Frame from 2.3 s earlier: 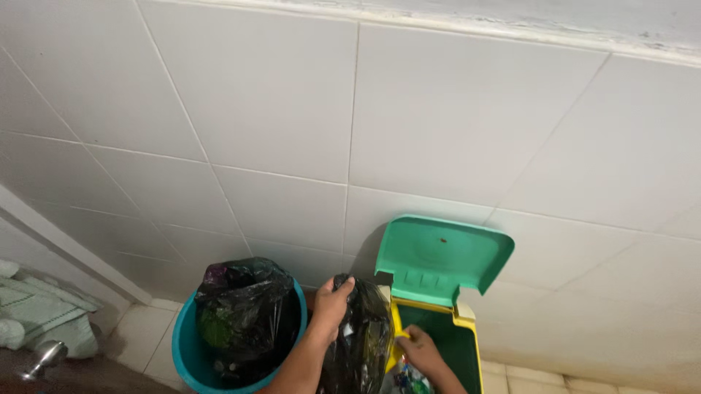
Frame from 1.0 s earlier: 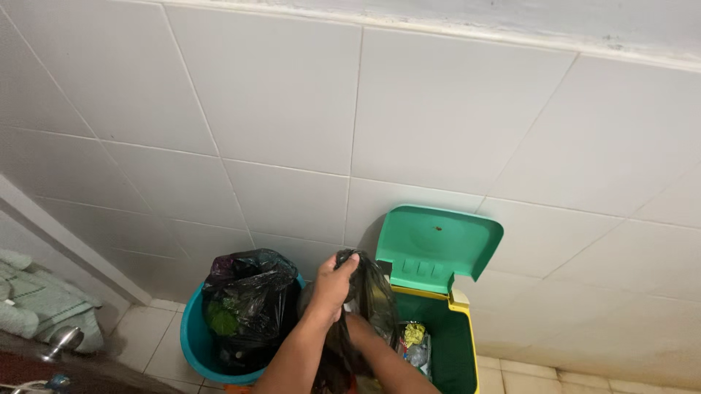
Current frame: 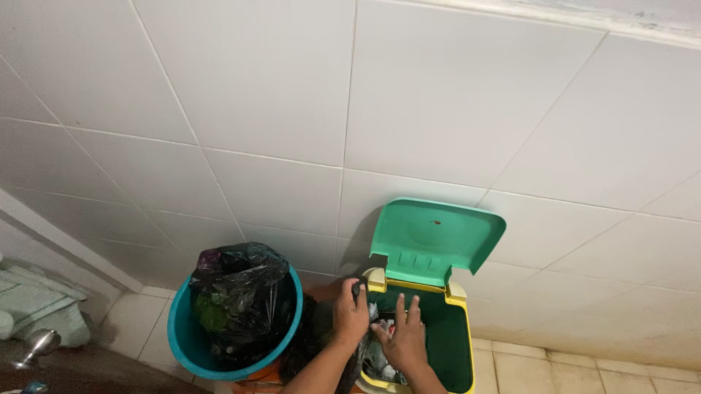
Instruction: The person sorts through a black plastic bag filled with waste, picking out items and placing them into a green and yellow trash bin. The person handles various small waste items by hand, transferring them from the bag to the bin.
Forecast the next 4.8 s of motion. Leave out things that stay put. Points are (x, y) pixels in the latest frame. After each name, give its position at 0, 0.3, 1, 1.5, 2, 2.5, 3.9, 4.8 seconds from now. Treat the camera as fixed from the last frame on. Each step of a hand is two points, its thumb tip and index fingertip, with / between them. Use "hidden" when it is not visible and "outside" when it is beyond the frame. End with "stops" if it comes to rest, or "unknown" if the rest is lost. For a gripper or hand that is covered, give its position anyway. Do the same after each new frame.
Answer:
black plastic bag: (320, 345) (310, 338) (311, 330) (310, 329) (343, 344) (343, 352) (341, 334) (356, 359)
crumpled white paper: hidden hidden hidden hidden (378, 336) (385, 308) (326, 329) (331, 355)
left hand: (362, 287)/(358, 282) (359, 292)/(354, 286) (363, 297)/(357, 285) (360, 294)/(354, 283) (350, 281)/(344, 276) (354, 277)/(350, 273) (332, 270)/(325, 262) (366, 320)/(354, 311)
right hand: (374, 326)/(405, 295) (364, 325)/(391, 291) (356, 324)/(358, 304) (360, 321)/(363, 311) (377, 323)/(380, 325) (386, 312)/(393, 300) (376, 317)/(380, 311) (394, 299)/(383, 297)

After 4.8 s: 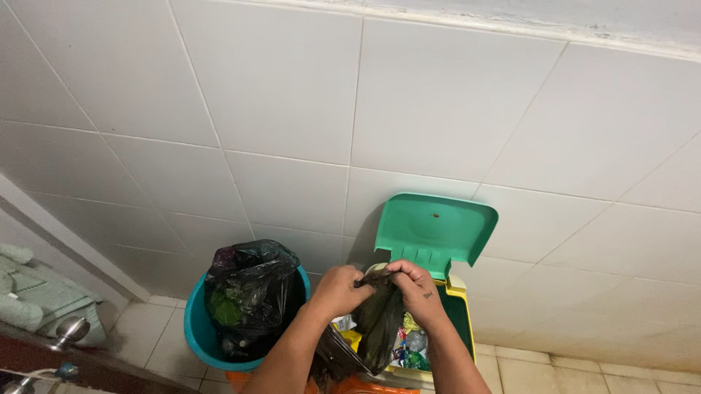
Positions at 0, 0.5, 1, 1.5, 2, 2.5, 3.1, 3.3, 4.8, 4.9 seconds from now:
black plastic bag: (365, 326) (359, 321) (361, 323) (349, 294) (346, 302) (337, 319) (341, 315) (351, 302) (362, 325) (362, 325)
flat yellow wrapper: (352, 338) (351, 335) (352, 340) (351, 290) hidden hidden hidden hidden hidden hidden
crumpled white paper: (343, 323) (341, 322) (339, 321) (337, 286) hidden hidden hidden hidden hidden hidden
left hand: (374, 291)/(362, 285) (374, 263)/(359, 268) (359, 267)/(353, 272) (331, 244)/(330, 245) (350, 252)/(349, 255) (366, 263)/(356, 266) (363, 284)/(345, 228) (330, 279)/(328, 256) (365, 265)/(364, 267) (356, 255)/(356, 255)
right hand: (397, 275)/(388, 274) (368, 296)/(384, 256) (373, 285)/(395, 251) (412, 290)/(407, 285) (394, 282)/(416, 246) (341, 298)/(359, 238) (358, 262)/(361, 248) (374, 246)/(378, 237) (375, 269)/(374, 247) (373, 275)/(372, 257)

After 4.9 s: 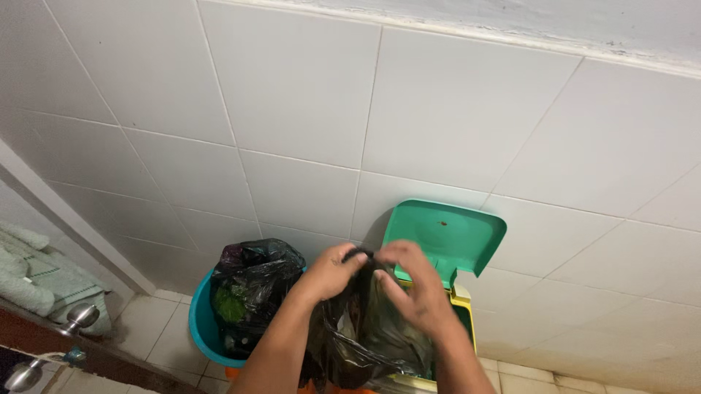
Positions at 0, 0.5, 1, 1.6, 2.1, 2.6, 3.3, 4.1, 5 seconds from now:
black plastic bag: (367, 326) (349, 300) (346, 300) (359, 308) (361, 302) (365, 298) (372, 303) (357, 318) (368, 317)
left hand: (364, 257)/(363, 257) (316, 226)/(321, 227) (307, 227)/(313, 225) (363, 276)/(349, 273) (353, 250)/(345, 273) (347, 243)/(339, 271) (370, 260)/(358, 286) (353, 263)/(349, 284) (364, 260)/(361, 280)
right hand: (381, 276)/(380, 258) (363, 346)/(362, 290) (378, 343)/(381, 271) (387, 322)/(416, 237) (381, 337)/(389, 259) (425, 282)/(429, 282) (427, 283)/(442, 267) (363, 321)/(381, 278) (400, 320)/(405, 312)

